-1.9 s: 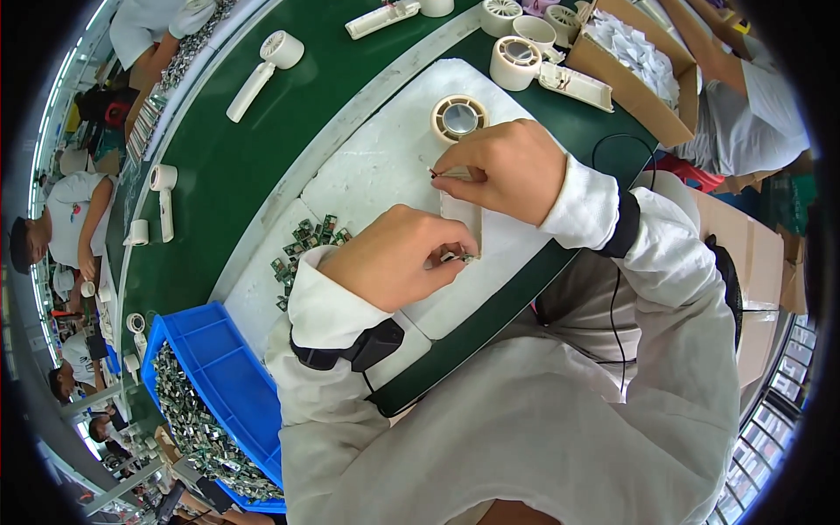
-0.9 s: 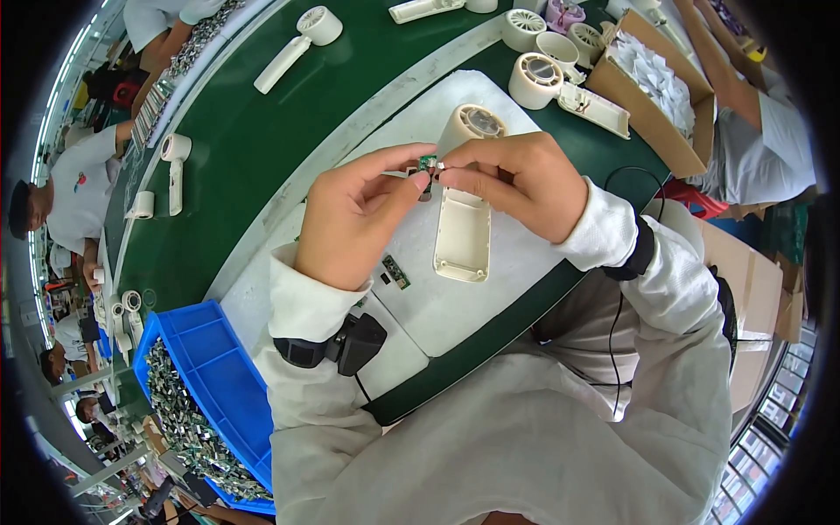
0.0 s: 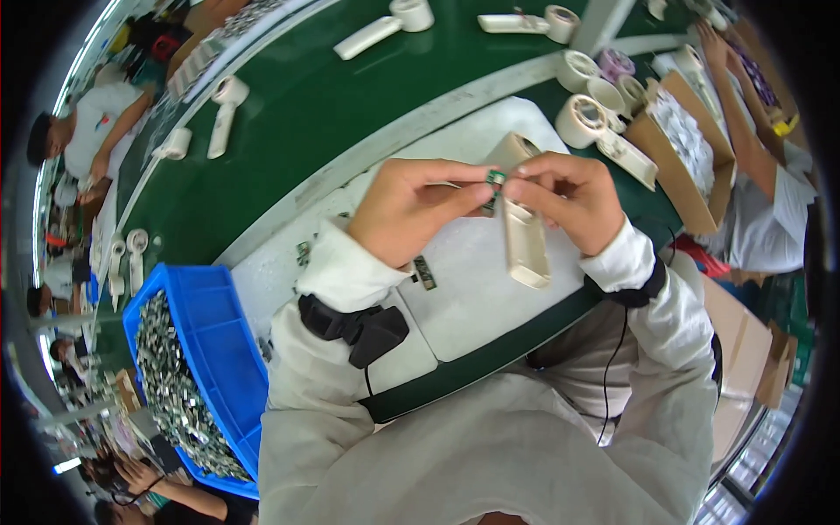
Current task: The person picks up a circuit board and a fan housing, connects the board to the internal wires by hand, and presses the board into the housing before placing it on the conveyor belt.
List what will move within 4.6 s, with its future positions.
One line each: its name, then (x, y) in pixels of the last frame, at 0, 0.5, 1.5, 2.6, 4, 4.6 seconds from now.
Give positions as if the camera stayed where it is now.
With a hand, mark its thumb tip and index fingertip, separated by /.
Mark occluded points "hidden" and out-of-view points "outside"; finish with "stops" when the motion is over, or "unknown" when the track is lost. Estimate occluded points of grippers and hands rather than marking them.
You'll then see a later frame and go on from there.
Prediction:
cream handheld fan housing: (521, 213) (566, 191) (567, 190) (517, 212) (492, 214) (497, 219)
small green circuit board: (493, 184) (524, 194) (519, 184) (491, 190) (505, 176) hidden
left hand: (485, 194)/(495, 175) (508, 206)/(517, 192) (513, 208)/(520, 186) (485, 192)/(492, 177) (486, 192)/(504, 164) (496, 218)/(511, 177)
right hand: (516, 194)/(514, 183) (545, 191)/(543, 185) (536, 190)/(537, 182) (518, 200)/(509, 190) (528, 189)/(521, 176) (520, 208)/(517, 195)

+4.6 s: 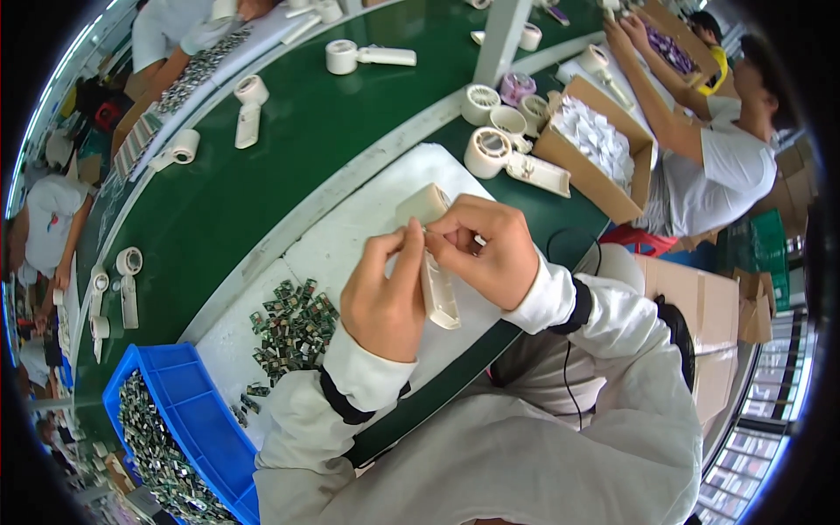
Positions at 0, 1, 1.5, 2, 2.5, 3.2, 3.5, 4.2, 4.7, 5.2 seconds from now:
cream handheld fan housing: (432, 256) outside (423, 6) (444, 36) (435, 35) (435, 35) (435, 35) (435, 35) hidden hidden
cream handheld fan housing: (248, 110) (248, 110) (248, 110) (248, 110) (269, 91) (316, 162) (411, 264) (426, 244) (425, 267) (436, 268)
small green circuit board: hidden hidden hidden hidden hidden (434, 298) (436, 301) (439, 308) (385, 249) (394, 260)
left hand: (417, 261)/(423, 222) (381, 318)/(386, 310) (384, 310)/(388, 305) (381, 310)/(385, 308) (409, 305)/(413, 302) (432, 306)/(421, 291) (398, 228)/(413, 224) (440, 321)/(443, 302) (393, 268)/(394, 251) (396, 272)/(392, 251)
right hand: (439, 247)/(434, 236) outside outside/(396, 2) (405, 7)/(417, 0) (311, 86)/(345, 92) (392, 147)/(385, 164) (450, 285)/(462, 288) (424, 283)/(421, 272) (418, 276)/(419, 261) (418, 284)/(414, 263)

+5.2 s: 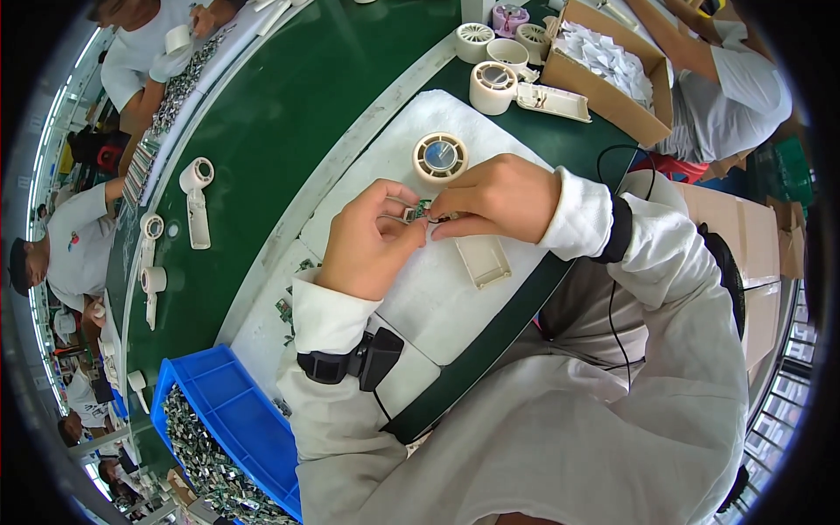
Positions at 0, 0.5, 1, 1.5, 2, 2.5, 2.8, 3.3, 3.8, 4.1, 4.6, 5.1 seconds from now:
cream handheld fan housing: (463, 213) (464, 217) (462, 217) (462, 216) (468, 210) (467, 204) (466, 204) (464, 199) (459, 212) (449, 208) (447, 202) (439, 191)
small green circuit board: (417, 213) (428, 214) (430, 227) (419, 215) (427, 215) (426, 197) (426, 194) (434, 189) (442, 202) (436, 198) (435, 195) (429, 181)
left hand: (422, 225)/(414, 204) (431, 226)/(418, 207) (433, 239)/(413, 227) (426, 231)/(412, 212) (427, 223)/(427, 203) (420, 203)/(426, 181) (421, 196)/(425, 180) (426, 196)/(429, 179) (428, 207)/(438, 189) (428, 203)/(435, 185) (428, 200)/(433, 184) (424, 195)/(422, 179)
right hand: (448, 234)/(440, 213) (464, 231)/(450, 221) (459, 229)/(449, 217) (459, 222)/(448, 216) (461, 222)/(453, 215) (455, 196)/(451, 188) (454, 200)/(451, 192) (455, 184)/(454, 181) (457, 200)/(458, 191) (452, 197)/(453, 185) (457, 195)/(452, 180) (453, 187)/(448, 177)

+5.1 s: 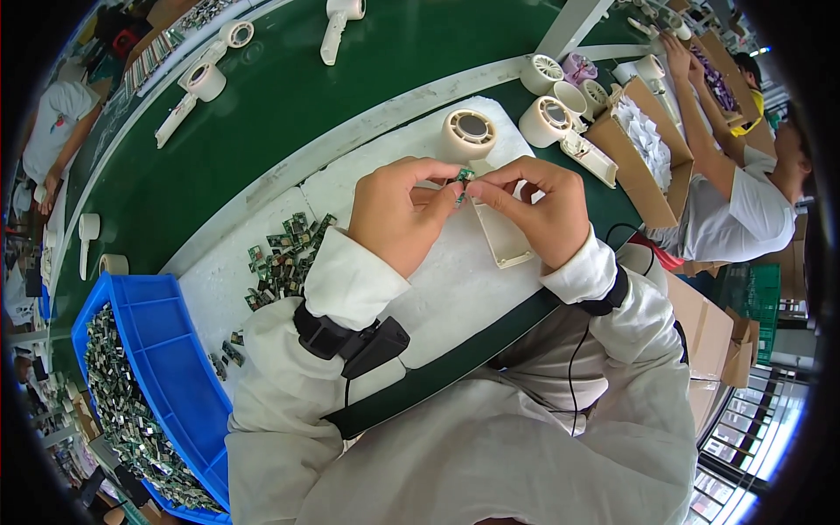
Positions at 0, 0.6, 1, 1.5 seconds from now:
cream handheld fan housing: (488, 193) (485, 193) (491, 192) (487, 215)
left hand: (455, 191)/(456, 174) (453, 190)/(459, 175) (456, 199)/(469, 174) (466, 213)/(484, 157)
right hand: (485, 194)/(482, 183) (486, 195)/(483, 184) (497, 192)/(492, 184) (501, 186)/(492, 179)

